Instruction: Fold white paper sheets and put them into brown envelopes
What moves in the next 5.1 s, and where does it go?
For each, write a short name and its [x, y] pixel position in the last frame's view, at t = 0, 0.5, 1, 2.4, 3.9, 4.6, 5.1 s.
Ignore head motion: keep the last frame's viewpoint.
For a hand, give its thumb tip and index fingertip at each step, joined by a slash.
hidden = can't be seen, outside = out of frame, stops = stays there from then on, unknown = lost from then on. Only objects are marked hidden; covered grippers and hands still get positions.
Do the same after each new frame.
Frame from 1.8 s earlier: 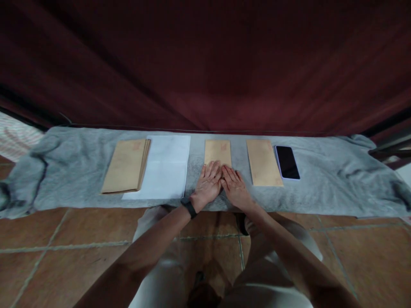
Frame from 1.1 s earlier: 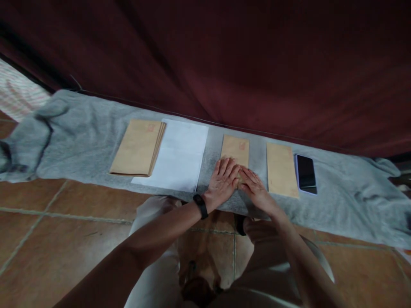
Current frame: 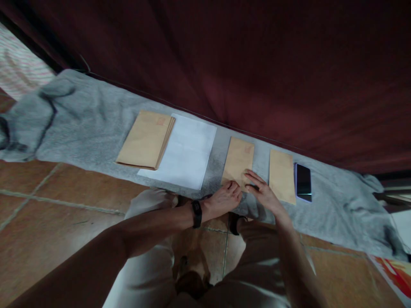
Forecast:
left hand: [238, 197]/[239, 194] [243, 210]/[239, 189] [241, 208]/[242, 189] [234, 210]/[237, 192] [229, 206]/[233, 185] [229, 206]/[234, 186] [232, 207]/[234, 185]
right hand: [248, 186]/[244, 175] [240, 151]/[241, 144] [234, 163]/[232, 152] [233, 178]/[233, 166] [243, 184]/[245, 172] [248, 188]/[251, 176] [245, 186]/[255, 174]

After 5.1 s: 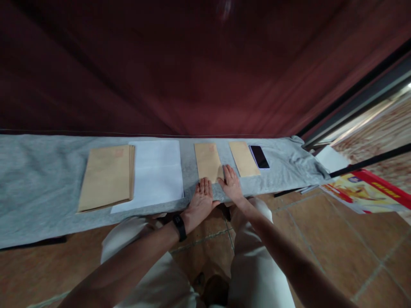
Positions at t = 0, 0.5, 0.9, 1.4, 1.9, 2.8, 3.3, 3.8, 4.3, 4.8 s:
brown envelope: [209, 162] [209, 162] [209, 162] [209, 162] [209, 162] [209, 162] [209, 162] [208, 162] [208, 162] [213, 152]
left hand: [217, 201]/[211, 182] [212, 199]/[202, 183] [209, 201]/[202, 183] [213, 202]/[213, 184] [214, 202]/[210, 183] [210, 197]/[204, 183] [203, 186]/[203, 176] [201, 180]/[196, 170] [205, 180]/[202, 180] [209, 172]/[210, 173]
right hand: [220, 179]/[224, 166] [224, 178]/[224, 166] [210, 197]/[208, 185] [214, 194]/[211, 184] [218, 193]/[216, 182] [212, 190]/[211, 179] [212, 192]/[213, 180] [212, 191]/[213, 179] [212, 190]/[212, 179] [224, 170]/[220, 175]

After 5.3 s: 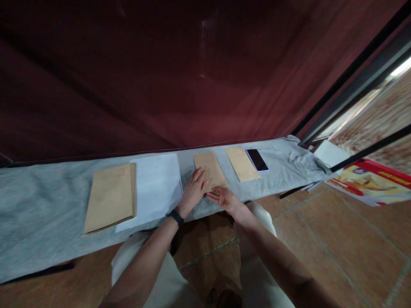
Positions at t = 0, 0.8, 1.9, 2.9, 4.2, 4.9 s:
brown envelope: [210, 172] [209, 172] [208, 171] [208, 171] [209, 171] [222, 153]
left hand: [207, 181]/[206, 172] [208, 179]/[207, 170] [220, 187]/[222, 176] [221, 191]/[222, 179] [221, 196]/[219, 181] [218, 193]/[217, 175]
right hand: [213, 186]/[212, 190] [222, 188]/[217, 186] [226, 185]/[219, 186] [223, 186]/[220, 183] [220, 186]/[223, 186] [235, 174]/[236, 173]

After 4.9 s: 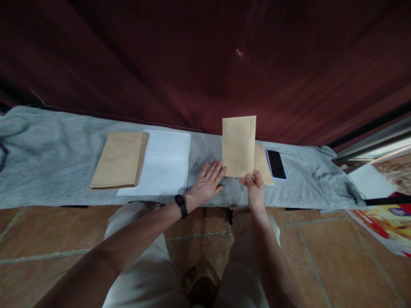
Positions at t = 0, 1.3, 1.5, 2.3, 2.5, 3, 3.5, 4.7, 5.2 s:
brown envelope: [239, 147] [228, 149] [231, 146] [265, 157] [268, 159] [266, 163] [262, 162] stops
left hand: [222, 188]/[226, 169] [227, 176]/[225, 175] [221, 169]/[220, 165] [256, 174]/[250, 172] [263, 178]/[254, 177] [261, 179]/[253, 177] [254, 178]/[251, 177] [254, 182]/[252, 176] [252, 183]/[258, 178]
right hand: [246, 174]/[248, 173] [233, 176]/[232, 181] [239, 174]/[236, 178] [261, 178]/[259, 181] [265, 179]/[262, 181] [265, 182]/[260, 183] [263, 186]/[265, 178] [264, 186]/[270, 180] [265, 186]/[269, 181]

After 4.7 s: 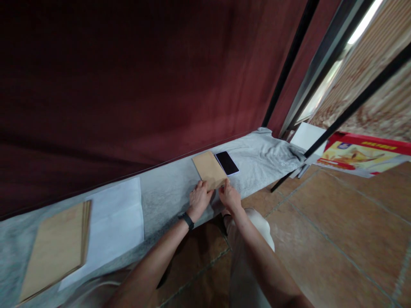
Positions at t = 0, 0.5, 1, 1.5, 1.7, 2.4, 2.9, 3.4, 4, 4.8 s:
white paper sheet: [114, 222] [114, 222] [114, 222] [114, 222] [114, 222] [114, 222] [116, 221] [114, 221] [112, 218] [157, 201]
left hand: [211, 190]/[208, 186] [209, 193]/[214, 184] [211, 197]/[217, 184] [209, 197]/[216, 185] [207, 199]/[212, 187] [145, 213]/[132, 211] [141, 214]/[133, 214] [135, 217]/[134, 217] [123, 217]/[128, 217] [141, 208]/[137, 203]
right hand: [222, 190]/[226, 181] [221, 189]/[226, 181] [222, 188]/[226, 183] [222, 187]/[225, 184] [222, 187]/[228, 180] [209, 192]/[208, 189] [199, 199]/[196, 196] [196, 200]/[192, 199] [196, 200]/[192, 199] [186, 196]/[187, 198]

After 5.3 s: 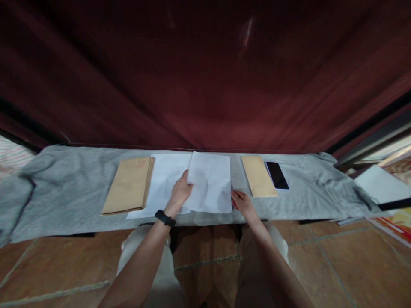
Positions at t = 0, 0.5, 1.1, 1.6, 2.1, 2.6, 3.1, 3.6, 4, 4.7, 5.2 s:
left hand: [191, 185]/[188, 172] [199, 191]/[198, 179] [199, 192]/[197, 182] [213, 195]/[216, 187] [214, 196]/[219, 189] [219, 192]/[220, 184] [221, 195]/[219, 182] [222, 197]/[220, 183] [222, 197]/[220, 183] [219, 220]/[223, 195] [216, 216]/[223, 202]
right hand: [231, 192]/[231, 201] [242, 196]/[240, 199] [222, 183]/[219, 176] [220, 188]/[218, 179] [221, 185]/[218, 178] [221, 183]/[217, 175] [223, 180]/[221, 172] [217, 182]/[215, 175] [215, 182]/[212, 174] [229, 180]/[228, 172] [229, 180]/[228, 172]

